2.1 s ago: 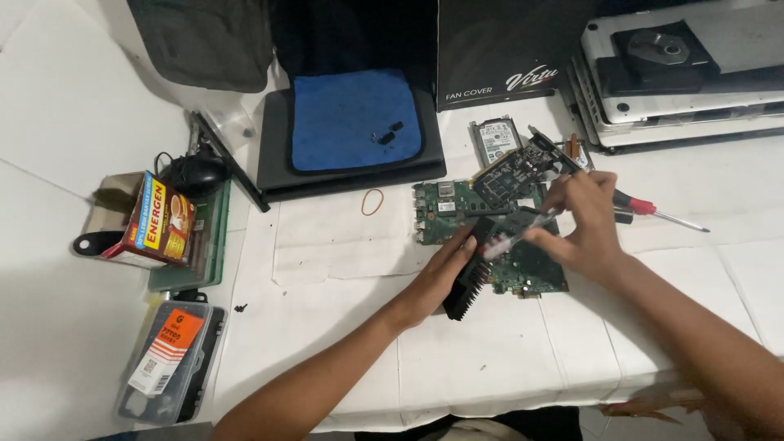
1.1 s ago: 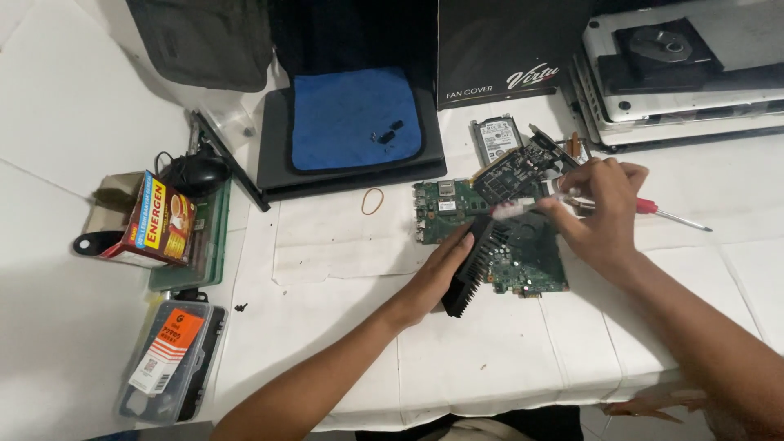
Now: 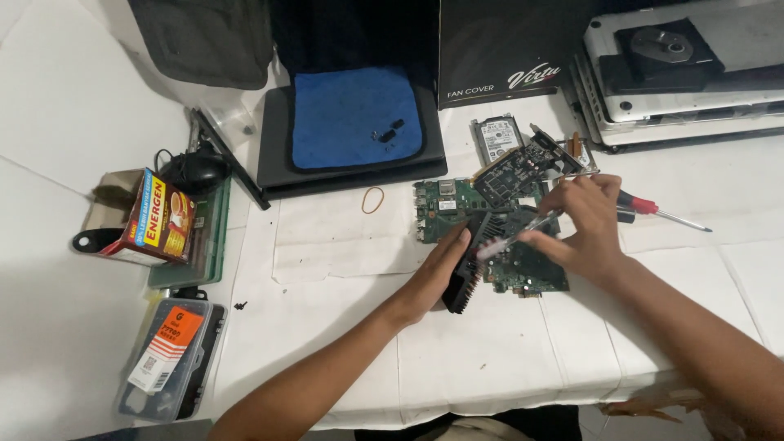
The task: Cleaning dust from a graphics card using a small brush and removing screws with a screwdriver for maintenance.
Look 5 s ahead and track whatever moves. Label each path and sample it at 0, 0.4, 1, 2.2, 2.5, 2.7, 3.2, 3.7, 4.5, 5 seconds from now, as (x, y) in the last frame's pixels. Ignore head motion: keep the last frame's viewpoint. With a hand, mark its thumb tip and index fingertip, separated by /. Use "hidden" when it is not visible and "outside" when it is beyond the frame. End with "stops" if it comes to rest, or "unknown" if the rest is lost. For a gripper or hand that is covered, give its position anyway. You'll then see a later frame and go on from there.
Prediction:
toothbrush with red and white bristles: (524, 233) (525, 231) (493, 284) (525, 229) (522, 235) (534, 212) (522, 233) (524, 227) (513, 247) (501, 268)
left hand: (466, 238)/(489, 220) (458, 241)/(485, 225) (474, 226)/(470, 212) (476, 246)/(485, 221) (467, 250)/(480, 226) (468, 244)/(482, 221) (469, 242)/(490, 225) (463, 245)/(481, 226) (464, 239)/(483, 218) (458, 234)/(485, 236)
right hand: (515, 240)/(541, 216) (515, 236)/(542, 212) (486, 301)/(508, 268) (516, 232)/(539, 214) (509, 240)/(535, 221) (524, 210)/(549, 199) (511, 235)/(536, 220) (514, 230)/(537, 215) (503, 255)/(528, 231) (491, 281)/(515, 247)

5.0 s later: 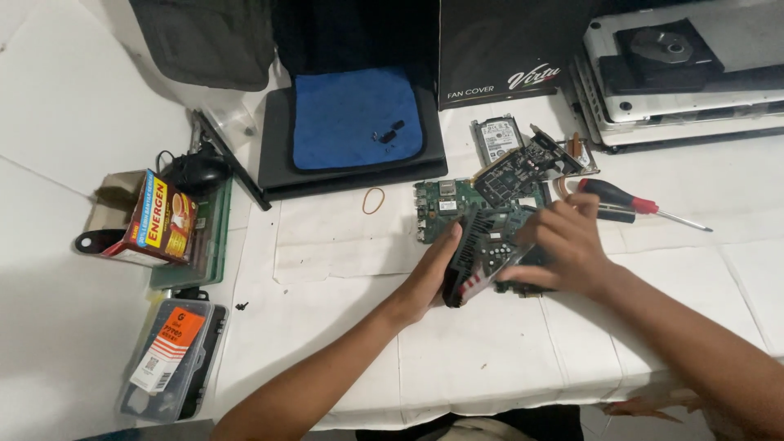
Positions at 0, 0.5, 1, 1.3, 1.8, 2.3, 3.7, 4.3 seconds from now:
toothbrush with red and white bristles: (503, 266) (520, 236) (510, 255) (531, 224) (515, 245) (492, 285) (520, 237) (510, 246)
left hand: (461, 232)/(487, 234) (454, 225)/(476, 246) (468, 231)/(483, 228) (470, 233)/(486, 219) (469, 242)/(488, 230) (488, 231)/(485, 212) (466, 239)/(482, 223) (469, 238)/(485, 224)
right hand: (493, 279)/(517, 245) (514, 243)/(539, 218) (504, 265)/(529, 233) (523, 231)/(550, 208) (506, 256)/(532, 223) (487, 299)/(510, 264) (513, 242)/(537, 219) (504, 261)/(529, 231)

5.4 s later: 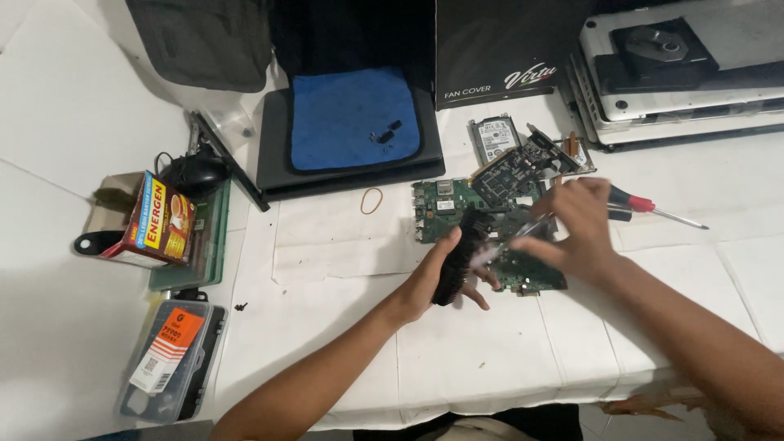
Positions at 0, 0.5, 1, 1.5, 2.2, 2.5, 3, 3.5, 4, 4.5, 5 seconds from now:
toothbrush with red and white bristles: (513, 239) (531, 214) (516, 225) (495, 267) (524, 215) (502, 249) (524, 213) (514, 231) (494, 272) (502, 256) (524, 221)
left hand: (454, 233)/(492, 250) (463, 223)/(498, 264) (451, 233)/(498, 255) (468, 232)/(478, 220) (461, 221)/(486, 241) (455, 219)/(478, 241) (464, 220)/(478, 241) (462, 224)/(481, 248) (459, 231)/(476, 249) (455, 223)/(475, 250) (457, 227)/(475, 262)
right hand: (504, 248)/(531, 221) (524, 216)/(552, 197) (506, 232)/(534, 206) (481, 279)/(509, 248) (518, 220)/(549, 197) (498, 255)/(525, 228) (518, 216)/(546, 194) (507, 243)/(532, 214) (488, 288)/(512, 252) (501, 267)/(523, 233) (517, 233)/(539, 211)

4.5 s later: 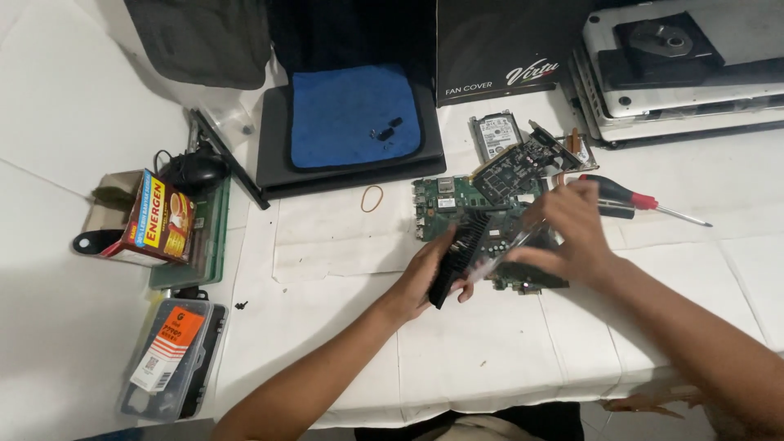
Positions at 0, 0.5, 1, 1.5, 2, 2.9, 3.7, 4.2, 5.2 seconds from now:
toothbrush with red and white bristles: (503, 255) (526, 220) (500, 265) (505, 245) (527, 207) (490, 278) (492, 276) (507, 242) (510, 232)
left hand: (457, 221)/(477, 249) (458, 225)/(476, 261) (460, 228)/(473, 258) (458, 224)/(474, 244) (457, 222)/(479, 243) (460, 219)/(484, 230) (464, 219)/(487, 223) (464, 222)/(489, 223) (464, 226)/(485, 217)
right hand: (503, 266)/(525, 232) (519, 232)/(541, 210) (490, 279)/(512, 241) (503, 249)/(524, 222) (524, 207)/(549, 189) (484, 286)/(508, 252) (483, 285)/(502, 252) (503, 248)/(525, 222) (504, 236)/(528, 214)

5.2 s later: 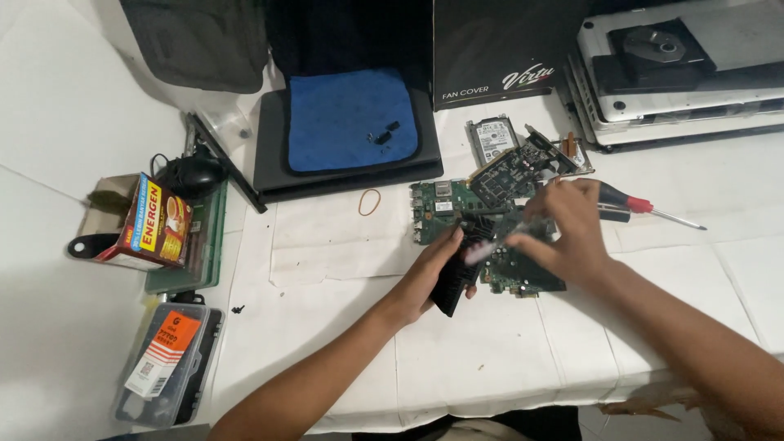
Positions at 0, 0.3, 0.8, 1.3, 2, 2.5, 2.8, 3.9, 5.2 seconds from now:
toothbrush with red and white bristles: (508, 238) (521, 221) (498, 259) (489, 280) (494, 266) (491, 269) (499, 255) (506, 244) (504, 235)
left hand: (463, 232)/(484, 223) (465, 230)/(487, 227) (464, 234)/(484, 225) (471, 231)/(475, 214) (468, 235)/(471, 216) (477, 248)/(476, 219) (483, 261)/(477, 216) (487, 267)/(483, 222) (477, 253)/(481, 233)
right hand: (502, 242)/(527, 220) (515, 224)/(541, 206) (491, 268)/(518, 237) (483, 289)/(510, 257) (483, 276)/(512, 246) (483, 280)/(509, 250) (494, 259)/(521, 234) (495, 251)/(529, 235) (496, 238)/(524, 222)

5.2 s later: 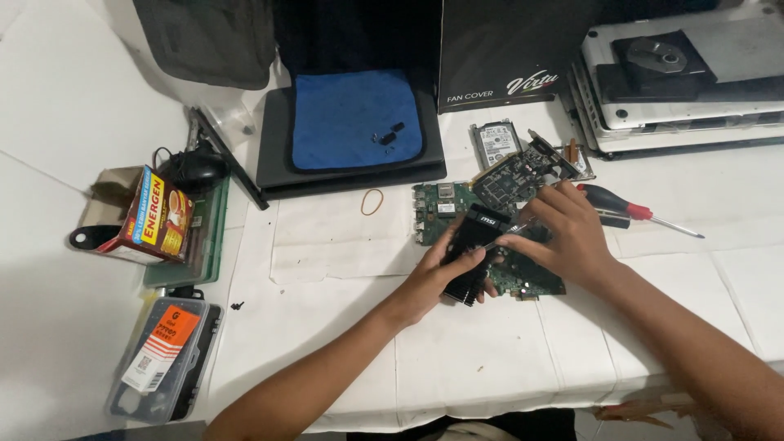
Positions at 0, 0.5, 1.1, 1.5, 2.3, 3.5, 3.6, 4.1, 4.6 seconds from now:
toothbrush with red and white bristles: (505, 236) (519, 219) (529, 229) (514, 244) (513, 245) (511, 245) (499, 269) (512, 242) (521, 222)
left hand: (479, 253)/(483, 234) (454, 229)/(478, 213) (449, 223)/(480, 207) (451, 231)/(476, 217) (449, 230)/(473, 212) (461, 239)/(479, 217) (461, 238)/(481, 215) (459, 239)/(485, 219) (463, 239)/(480, 207)
right hand: (497, 239)/(524, 225) (518, 218)/(542, 207) (529, 216)/(547, 212) (502, 248)/(531, 225) (506, 252)/(533, 229) (504, 245)/(535, 222) (491, 272)/(520, 244) (510, 242)/(533, 219) (524, 215)/(549, 202)

